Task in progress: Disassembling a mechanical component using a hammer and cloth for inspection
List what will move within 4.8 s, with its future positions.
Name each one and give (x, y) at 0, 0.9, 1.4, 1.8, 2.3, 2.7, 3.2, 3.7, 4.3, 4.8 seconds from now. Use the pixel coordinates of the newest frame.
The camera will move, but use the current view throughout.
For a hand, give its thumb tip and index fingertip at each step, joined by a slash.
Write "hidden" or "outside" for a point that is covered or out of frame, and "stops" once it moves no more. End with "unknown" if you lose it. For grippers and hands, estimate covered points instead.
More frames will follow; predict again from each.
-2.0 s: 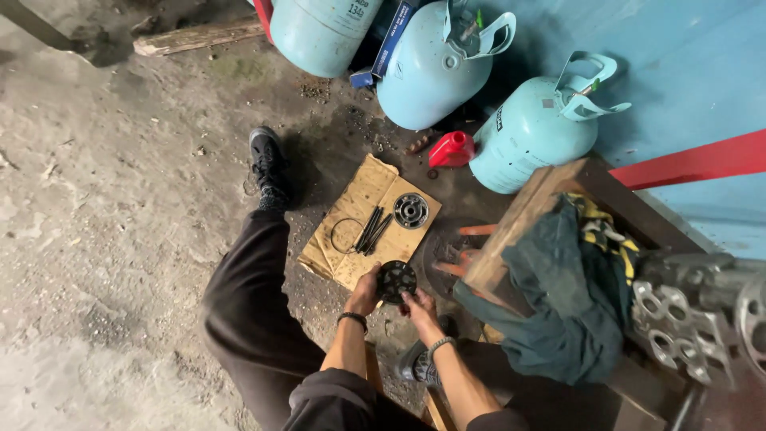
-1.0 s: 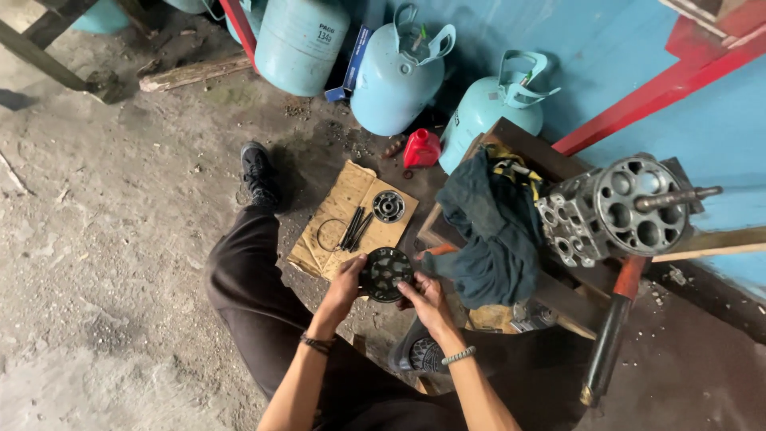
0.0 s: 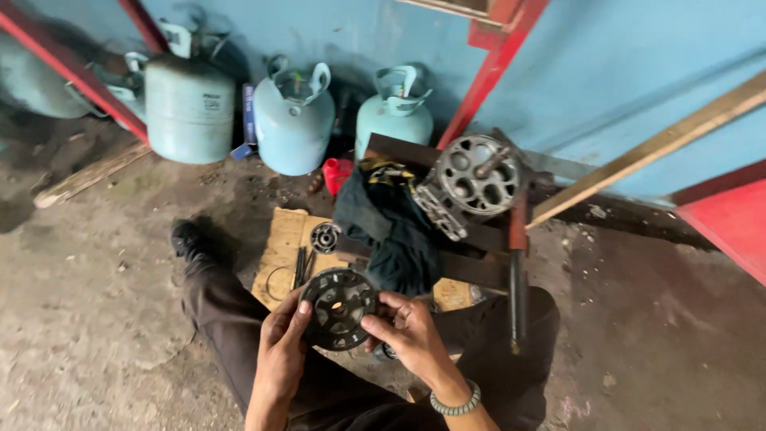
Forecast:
dark round gasket plate: (339, 309) (396, 285) (418, 288) (446, 287) (462, 288) (511, 276) (474, 289) (503, 296) (524, 264) (523, 247)
silver perforated valve plate: hidden (397, 273) (408, 260) (424, 263) (450, 266) (449, 267) (452, 273) (489, 277) (508, 250) (503, 237)
thin reed valve plate with star-shaped cutouts: hidden hidden hidden hidden (411, 264) (407, 260) (414, 269) (439, 276) (463, 260) (469, 264)
left hand: (307, 306)/(322, 287) (378, 291)/(381, 263) (407, 293)/(395, 253) (409, 280)/(410, 257) (423, 282)/(415, 260) (420, 280)/(407, 254) (430, 289)/(417, 264) (445, 288)/(436, 261) (458, 278)/(454, 248) (452, 276)/(443, 241)
right hand: (359, 326)/(357, 312) (421, 294)/(418, 272) (434, 294)/(444, 266) (461, 296)/(465, 277) (479, 298)/(482, 282) (527, 289)/(533, 272) (488, 297)/(490, 281) (515, 306)/(518, 284) (533, 268)/(538, 247) (532, 248)/(538, 227)

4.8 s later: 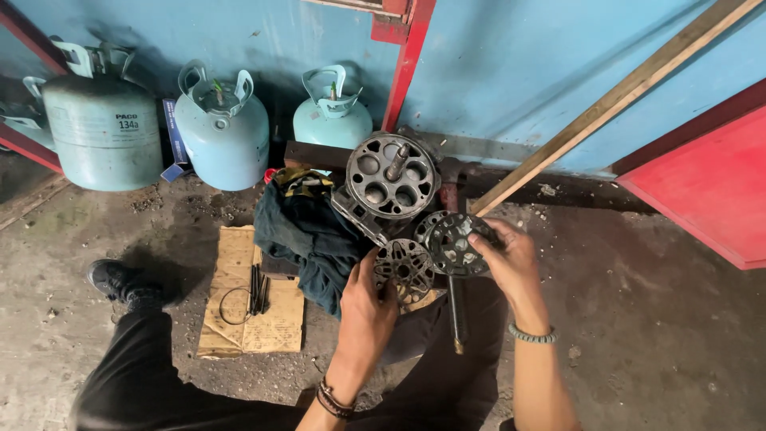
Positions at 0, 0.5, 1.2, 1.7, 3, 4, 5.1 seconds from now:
dark round gasket plate: (461, 244) (456, 234) (446, 241) (446, 241) (430, 243) hidden hidden
long black bolt: (264, 293) (264, 293) (264, 293) (264, 293) (264, 293) (264, 293) (265, 276)
left hand: (389, 284)/(376, 249) (386, 285)/(372, 251) (383, 275)/(377, 248) (393, 281)/(379, 250) (358, 339)/(356, 322) (280, 332)/(271, 319) (287, 318)/(277, 303)
right hand: (470, 244)/(474, 222) (468, 230)/(475, 227) (458, 240)/(467, 220) (466, 238)/(471, 224) (381, 390)/(384, 392) (305, 320)/(310, 318) (292, 303)/(294, 294)

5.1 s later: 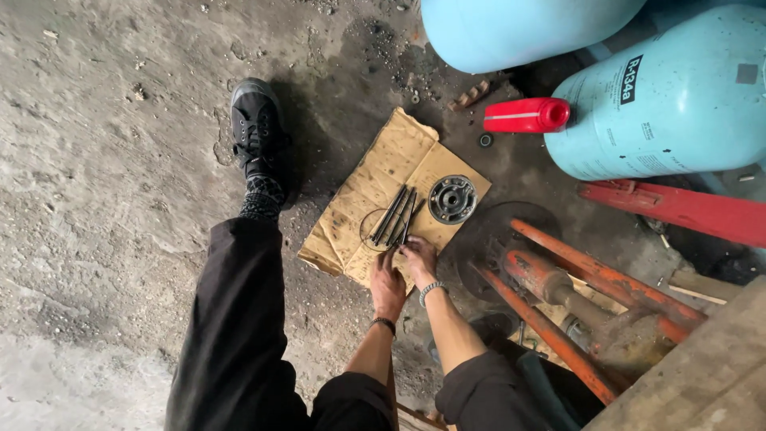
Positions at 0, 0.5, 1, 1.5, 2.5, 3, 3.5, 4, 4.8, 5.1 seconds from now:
long black bolt: (409, 219) (414, 225) (420, 225) (423, 221) (431, 221) (433, 219) (435, 221) (436, 224) (437, 224) (420, 227)
long black bolt: hidden (408, 234) (408, 234) (408, 234) (418, 218) (415, 217) (412, 218) (414, 220) (412, 223) (397, 218)
left hand: (394, 273)/(395, 249) (383, 271)/(373, 249) (377, 264)/(364, 241) (392, 252)/(380, 230) (414, 277)/(413, 249) (416, 282)/(419, 258) (410, 280)/(409, 261) (410, 276)/(405, 256) (418, 277)/(419, 257) (394, 283)/(392, 267)
right hand: (399, 246)/(406, 236) (413, 252)/(415, 246) (418, 250)/(423, 245) (416, 249)/(420, 243) (422, 250)/(419, 252) (422, 253)/(423, 250) (422, 252)/(424, 247) (419, 249)/(426, 246) (426, 252)/(437, 244) (422, 259)/(430, 246)

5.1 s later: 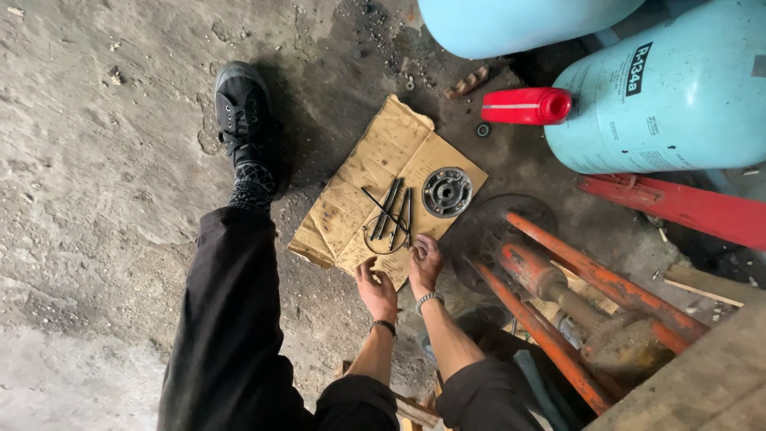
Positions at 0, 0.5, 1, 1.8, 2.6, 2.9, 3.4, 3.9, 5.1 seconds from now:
left hand: (378, 275)/(376, 258) (377, 280)/(368, 264) (389, 291)/(365, 263) (404, 283)/(399, 281) (365, 262)/(359, 255) (356, 245)/(353, 237) (364, 231)/(370, 224) (353, 234)/(352, 229) outside
right hand: (408, 248)/(416, 234) (403, 255)/(408, 240) (402, 258)/(406, 239) (416, 256)/(417, 251) (400, 274)/(407, 277) (404, 276)/(403, 277) (412, 281)/(407, 288) (406, 276)/(396, 282) outside

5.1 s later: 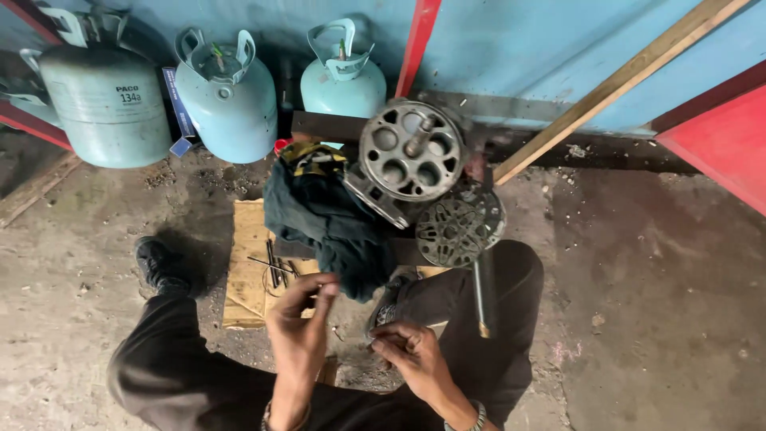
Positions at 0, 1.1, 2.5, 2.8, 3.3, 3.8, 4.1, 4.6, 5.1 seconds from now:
dark teal cloth: (327, 224) (327, 224) (370, 244) stops
left hand: (340, 291)/(337, 279) (354, 308)/(377, 302) (398, 288)/(382, 265) (397, 288)/(393, 278) (392, 283)/(390, 277) (390, 286)/(393, 281) (383, 272)/(390, 274) (383, 272)/(384, 275) (385, 273)/(383, 277)
right hand: (373, 348)/(370, 338) (421, 347)/(420, 335) (404, 290)/(400, 286) (398, 290)/(395, 290) (399, 293)/(393, 289) (395, 283)/(394, 294) (396, 283)/(400, 262) (389, 280)/(393, 267) (389, 274)/(386, 272)

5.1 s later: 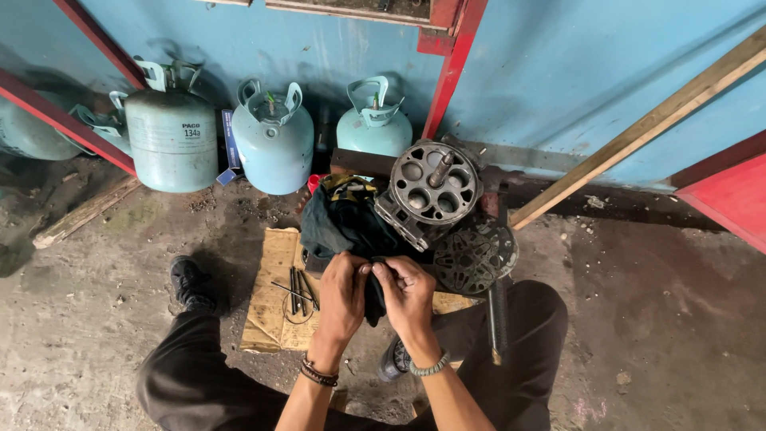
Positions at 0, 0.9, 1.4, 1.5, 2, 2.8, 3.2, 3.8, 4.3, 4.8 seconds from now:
left hand: (370, 264)/(369, 268) (358, 254)/(364, 260) stops

